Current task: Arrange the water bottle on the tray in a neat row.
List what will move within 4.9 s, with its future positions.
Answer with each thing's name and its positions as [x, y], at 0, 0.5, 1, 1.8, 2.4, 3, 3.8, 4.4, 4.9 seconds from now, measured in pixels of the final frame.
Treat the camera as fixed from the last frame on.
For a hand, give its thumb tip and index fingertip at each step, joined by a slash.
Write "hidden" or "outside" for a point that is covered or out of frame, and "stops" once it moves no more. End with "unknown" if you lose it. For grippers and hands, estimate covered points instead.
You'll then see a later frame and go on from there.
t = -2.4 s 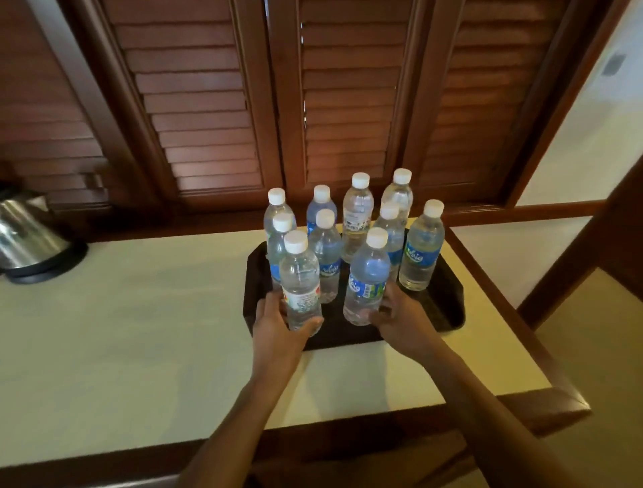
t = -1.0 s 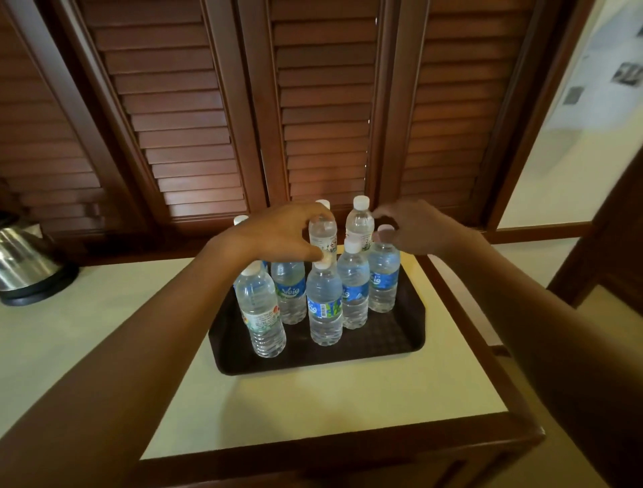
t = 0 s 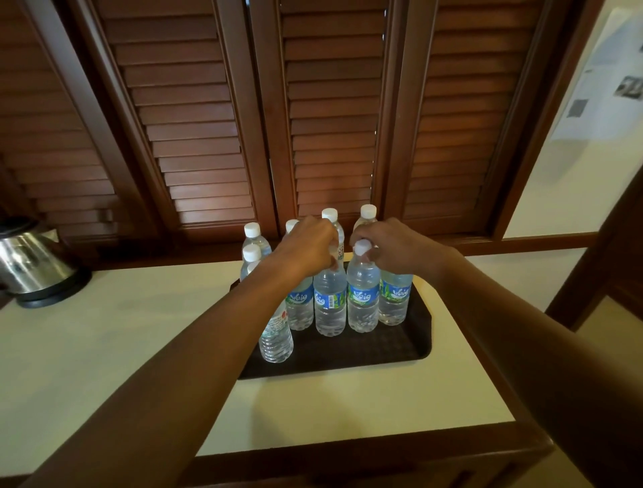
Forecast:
water bottle with white and orange label: [275, 324] [275, 324] [275, 324] [275, 324] [267, 304] [266, 303] [241, 303] stops
water bottle with blue label: [250, 269] [250, 278] [249, 289] [247, 282] [247, 273] stops
clear water bottle with white label: [335, 237] [335, 237] [335, 237] [335, 237] [335, 237] [335, 237] [330, 237] [347, 240] [347, 246]
clear water bottle with white label: [366, 227] [366, 227] [366, 227] [366, 227] [366, 227] [375, 239] [355, 229] stops
left hand: [336, 268]/[333, 245] [336, 259]/[330, 228] [257, 265]/[256, 246] [254, 257]/[253, 236] [280, 282]/[268, 255] [270, 272]/[262, 253] [242, 273]/[232, 258] [247, 271]/[236, 252] [246, 272]/[234, 258]
right hand: [366, 257]/[355, 248] [366, 256]/[352, 237] [257, 287]/[262, 257] [252, 279]/[255, 262] [335, 209]/[335, 194] [380, 231]/[372, 225] [329, 226]/[321, 218] [343, 231]/[343, 221] [288, 236]/[284, 213]

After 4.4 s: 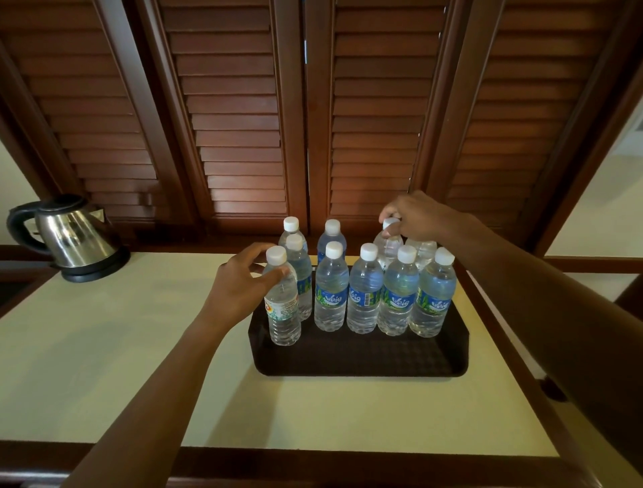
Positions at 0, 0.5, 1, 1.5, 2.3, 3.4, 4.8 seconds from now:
water bottle with white and orange label: [281, 298] [280, 299] [277, 299] [276, 297] [276, 296] [290, 279] [295, 285]
water bottle with blue label: [299, 277] [299, 277] [299, 277] [299, 277] [299, 277] [298, 249] [300, 245]
clear water bottle with white cap: [289, 239] [289, 239] [289, 239] [285, 240] [323, 250] stops
blue-tinted water bottle: [332, 242] [332, 242] [355, 247] stops
left hand: [286, 268]/[276, 248] [285, 269]/[273, 254] [279, 269]/[270, 252] [283, 270]/[277, 253] [284, 270]/[276, 252] [297, 252]/[294, 235] [304, 273]/[295, 249]
right hand: [384, 235]/[384, 225] [328, 237]/[325, 212] [355, 238]/[350, 229] [290, 233]/[280, 220] [312, 229]/[307, 213] [301, 232]/[291, 227] [335, 259]/[329, 247]

